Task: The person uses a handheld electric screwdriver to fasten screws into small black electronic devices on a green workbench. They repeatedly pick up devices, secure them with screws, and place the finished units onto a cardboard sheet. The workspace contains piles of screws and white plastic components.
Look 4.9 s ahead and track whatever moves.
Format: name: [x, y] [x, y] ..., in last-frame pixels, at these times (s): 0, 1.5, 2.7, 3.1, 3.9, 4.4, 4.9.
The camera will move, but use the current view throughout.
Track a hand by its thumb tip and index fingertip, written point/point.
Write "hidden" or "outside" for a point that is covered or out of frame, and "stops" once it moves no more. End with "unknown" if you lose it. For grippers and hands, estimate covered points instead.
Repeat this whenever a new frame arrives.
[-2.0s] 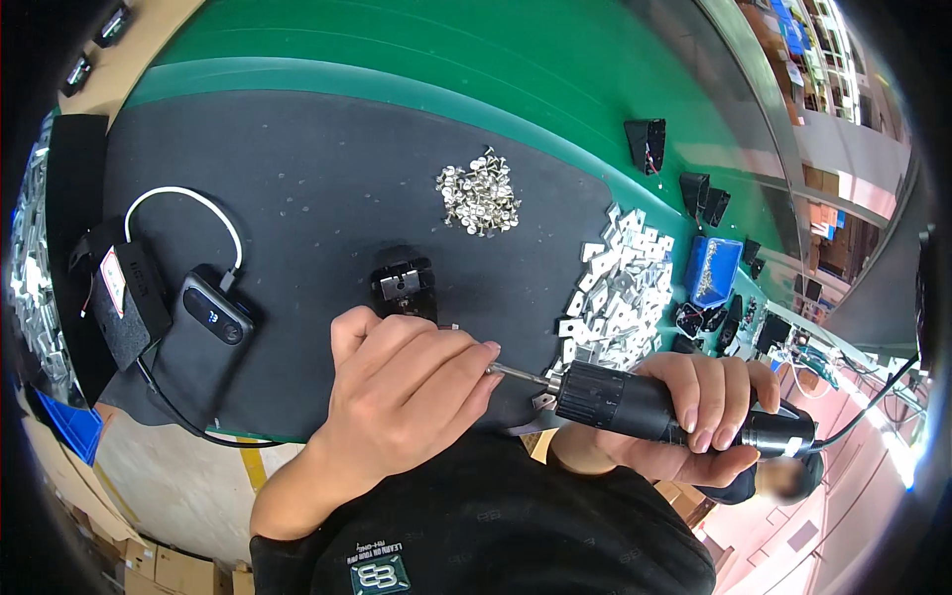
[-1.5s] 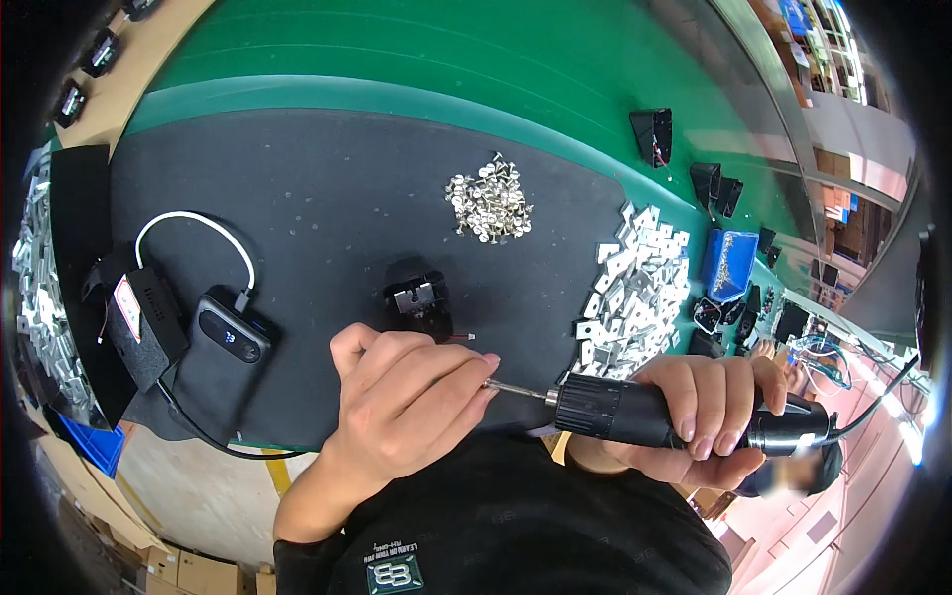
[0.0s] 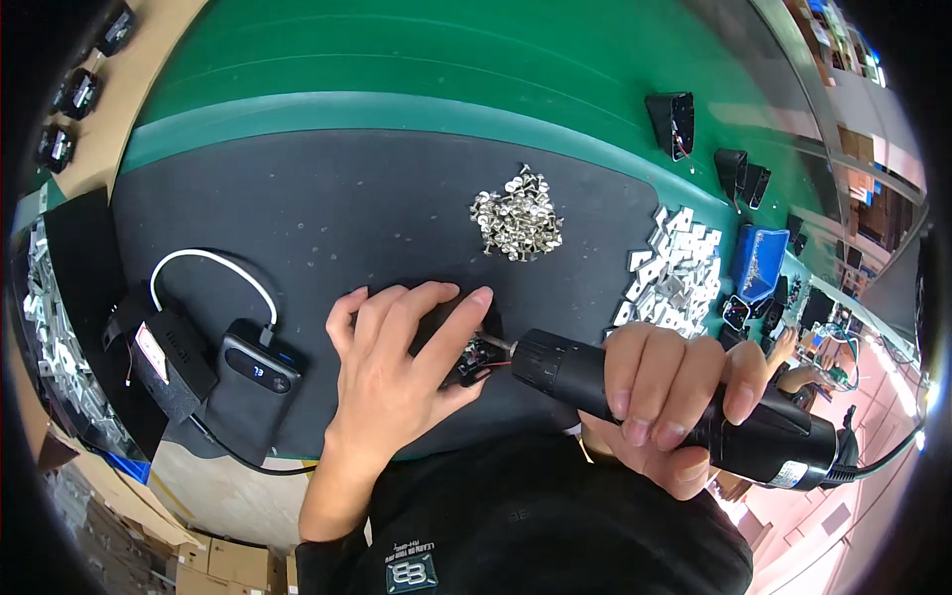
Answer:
black electric screwdriver: [669, 402] [743, 345] [754, 365] [752, 362] [741, 384] [741, 384] [730, 379]
small black electronic device: hidden [691, 107] [691, 107] [691, 107] [691, 107] [691, 107] [620, 77]
small silver-white square plate: hidden hidden hidden hidden [520, 396] [618, 87] [587, 68]
right hand: [684, 471]/[745, 400] [721, 365]/[755, 315] [761, 392]/[781, 338] [726, 391]/[773, 327] [731, 429]/[774, 360] [716, 419]/[750, 368] [695, 414]/[738, 361]

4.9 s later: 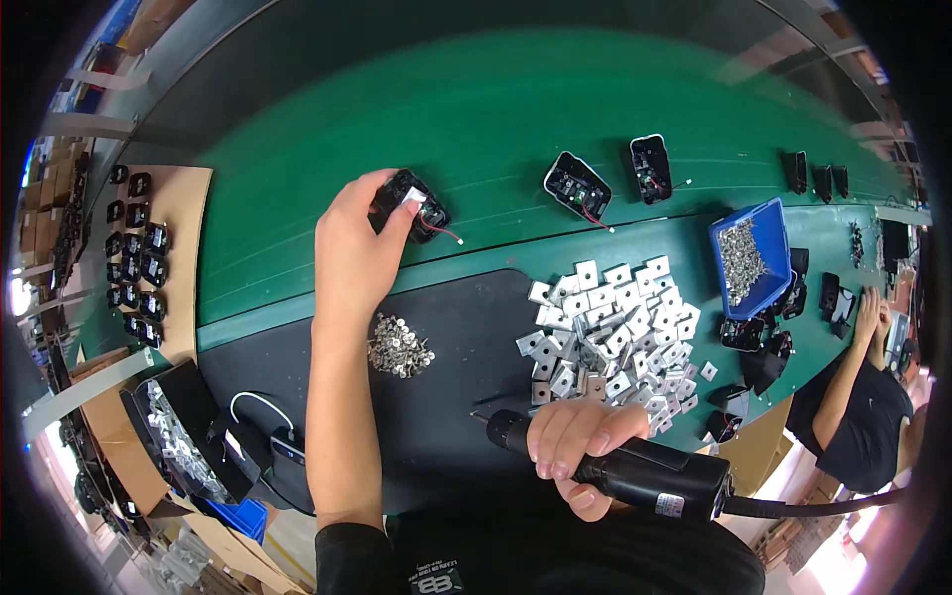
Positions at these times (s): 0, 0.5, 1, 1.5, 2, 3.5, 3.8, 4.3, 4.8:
black electric screwdriver: [607, 461] [585, 463] [537, 514] [522, 527] [513, 520] [473, 513] [474, 505] [453, 504] [506, 527]
small black electronic device: [412, 205] [388, 444] [390, 443] [392, 442] [392, 442] [410, 443] [410, 442] [416, 444] [407, 445]
small silver-white square plate: [415, 196] [387, 434] hidden hidden hidden hidden hidden hidden hidden
left hand: [404, 201]/[393, 180] [384, 433]/[376, 410] [446, 467]/[425, 446] [448, 481]/[421, 473] [441, 471]/[416, 463] [442, 460]/[416, 408] [442, 460]/[417, 408] [448, 459]/[424, 408] [452, 479]/[413, 428]
right hand: [558, 498]/[604, 443] [586, 499]/[619, 437] [585, 566]/[605, 503] [564, 585]/[589, 526] [553, 579]/[571, 518] [458, 531]/[481, 502] [465, 532]/[488, 494] [427, 513]/[439, 476] [511, 585]/[549, 532]

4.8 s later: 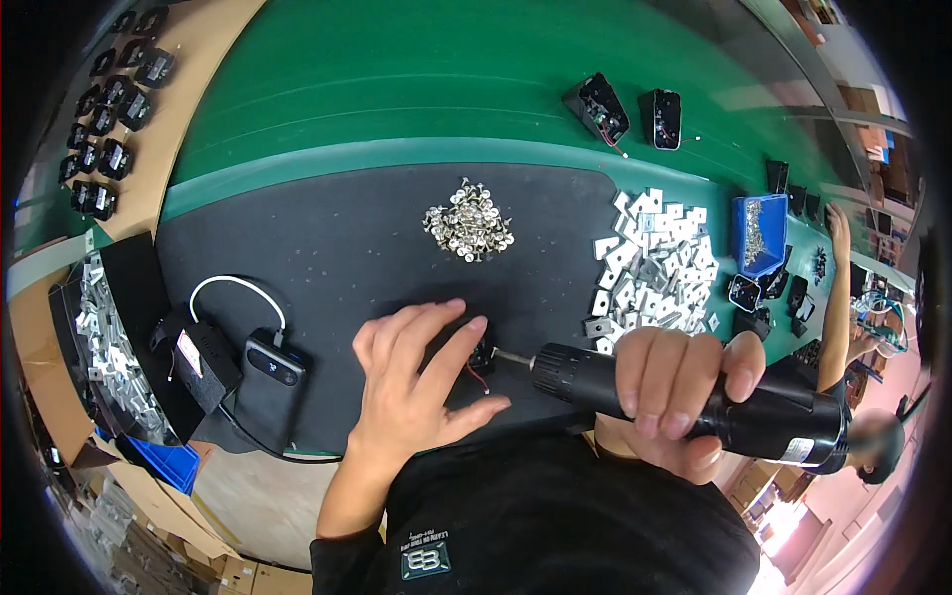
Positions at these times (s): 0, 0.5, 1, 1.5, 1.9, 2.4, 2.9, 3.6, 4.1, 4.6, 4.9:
black electric screwdriver: [684, 399] [686, 412] [688, 405] [671, 390] [665, 388] [653, 390] [701, 374] [683, 329] [736, 336] [772, 358] [731, 334]
small black electronic device: [470, 350] [470, 350] [470, 350] [472, 348] [478, 348] [473, 349] [423, 303] [163, 54] [172, 41] stops
small silver-white square plate: hidden [471, 334] [471, 334] hidden hidden hidden [420, 296] hidden hidden hidden hidden
left hand: [504, 397]/[472, 327] [479, 390]/[476, 374] [478, 394]/[481, 382] [482, 384]/[469, 313] [488, 379]/[479, 308] [489, 376]/[488, 308] [437, 338]/[413, 251] [189, 50]/[147, 42] [485, 303]/[483, 266] [575, 392]/[572, 377] [517, 373]/[507, 362]
right hand: [697, 468]/[744, 380] [723, 470]/[758, 397] [730, 462]/[759, 386] [675, 442]/[719, 358] [637, 433]/[696, 358] [595, 423]/[653, 377] [725, 414]/[755, 348] [657, 365]/[702, 315] [732, 372]/[757, 317] [777, 384]/[801, 323] [729, 355]/[752, 285]

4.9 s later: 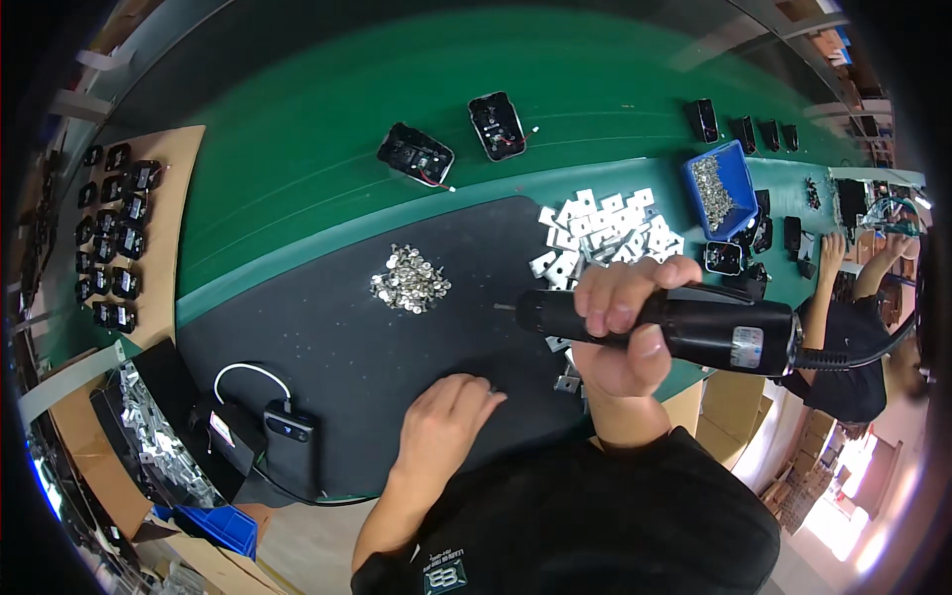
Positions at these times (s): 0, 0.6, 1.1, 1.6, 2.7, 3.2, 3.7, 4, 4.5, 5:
black electric screwdriver: [654, 324] [517, 219] [648, 308] [653, 321] [618, 381] [618, 400] [598, 389] [559, 385] [530, 397] [521, 403]
small black electronic device: [416, 155] [416, 155] [416, 155] [391, 165] [401, 390] [404, 374] [404, 374] [415, 394] [415, 386] [407, 382]
small silver-white square plate: [495, 391] [420, 364] [371, 224] [375, 167] [403, 379] [409, 380] [414, 380] [417, 380] [422, 367] hidden
left hand: [499, 398]/[484, 391] [419, 375]/[406, 373] [367, 238]/[352, 237] [372, 167]/[352, 168] [414, 393]/[386, 368] [455, 400]/[445, 392] [454, 412]/[424, 385] [441, 417]/[391, 352] [446, 399]/[405, 342] [448, 392]/[411, 334]
right hand: [649, 348]/[674, 264] [406, 265]/[470, 146] [622, 364]/[654, 244] [637, 374]/[625, 292] [688, 419]/[653, 300] [698, 446]/[669, 329] [666, 435]/[637, 327] [556, 423]/[584, 329] [492, 422]/[529, 356] [472, 439]/[508, 389]

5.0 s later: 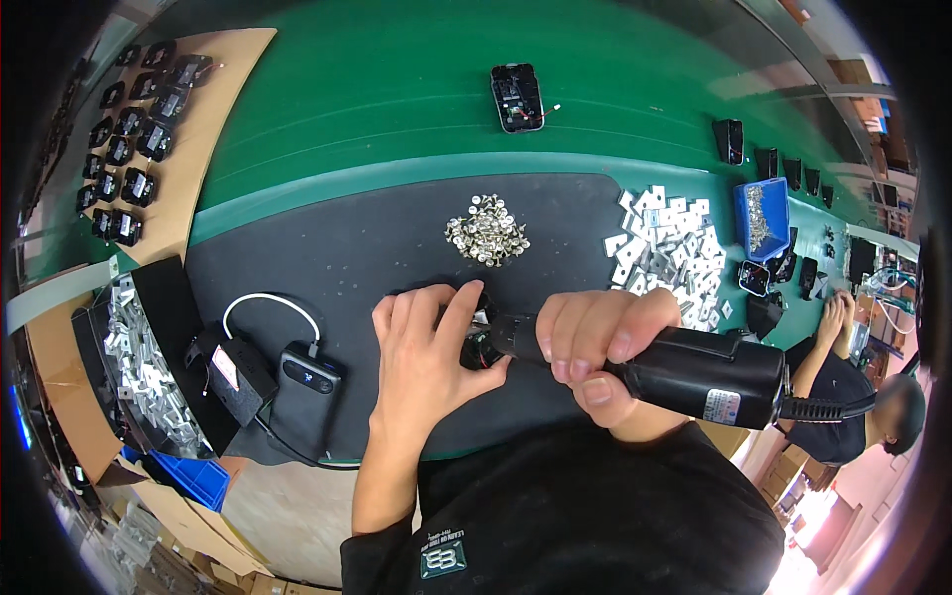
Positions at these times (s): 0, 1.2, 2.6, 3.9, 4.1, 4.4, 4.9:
black electric screwdriver: [640, 361] [672, 329] [673, 315] [664, 283] [671, 295] [693, 313] [779, 357]
small black electronic device: [473, 336] [237, 32] outside outside stops
small black electronic device: [516, 97] [516, 97] [516, 97] [437, 130] [488, 300] [514, 336] [514, 336]
brown cardboard sheet: [159, 134] [159, 134] [169, 81] [146, 98] stops
left hand: [495, 357]/[477, 287] [253, 60]/[209, 31] [221, 61]/[214, 66] [451, 182]/[441, 84] [490, 333]/[479, 250] [520, 381]/[506, 305] [594, 335]/[590, 329]
right hand: [579, 397]/[628, 346] [617, 346]/[670, 296] [607, 333]/[646, 281] [627, 276]/[654, 238] [638, 291]/[666, 252] [683, 311]/[703, 270] [792, 375]/[813, 325]

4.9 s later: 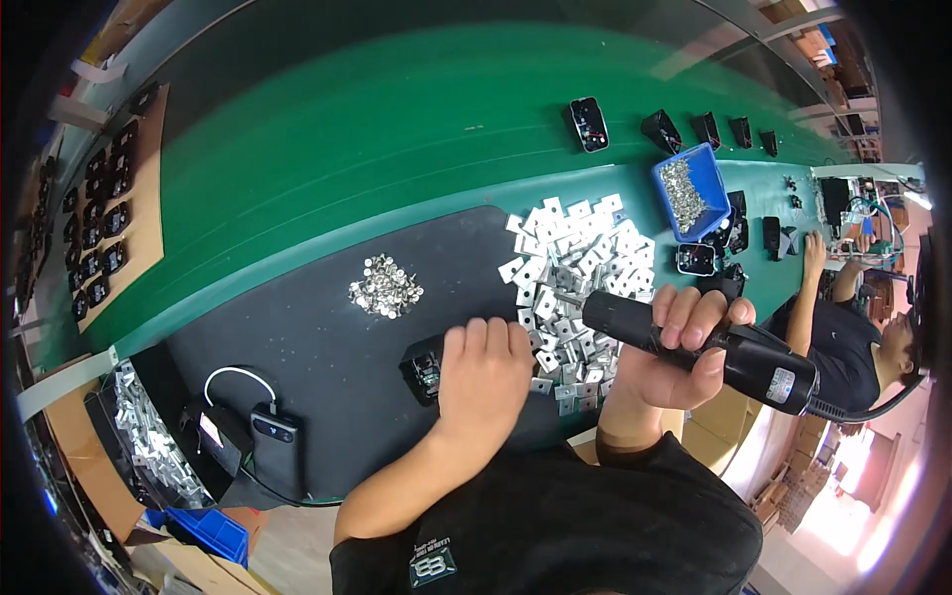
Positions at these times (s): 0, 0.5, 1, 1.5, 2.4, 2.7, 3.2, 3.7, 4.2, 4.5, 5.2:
black electric screwdriver: [699, 347] [677, 319] [443, 245] [456, 242] [591, 319] [574, 333] [584, 334] [540, 372] [556, 375] [567, 376] [557, 366]
small silver-white square plate: hidden hidden [392, 407] [383, 391] [426, 366] stops
left hand: [520, 357]/[511, 352] [524, 386]/[526, 375] [393, 414]/[382, 411] [392, 400]/[380, 395] [436, 385]/[412, 357] [435, 383]/[422, 376] [433, 403]/[406, 361] [450, 406]/[422, 344] [458, 408]/[420, 348] [446, 407]/[419, 385] [437, 396]/[419, 388]
right hand: [716, 364]/[741, 300] [723, 330]/[739, 263] [385, 244]/[425, 162] [442, 233]/[475, 128] [644, 357]/[629, 261] [643, 372]/[629, 275] [630, 369]/[624, 277] [510, 408]/[529, 336] [568, 414]/[587, 326] [617, 420]/[613, 339] [600, 407]/[599, 316]

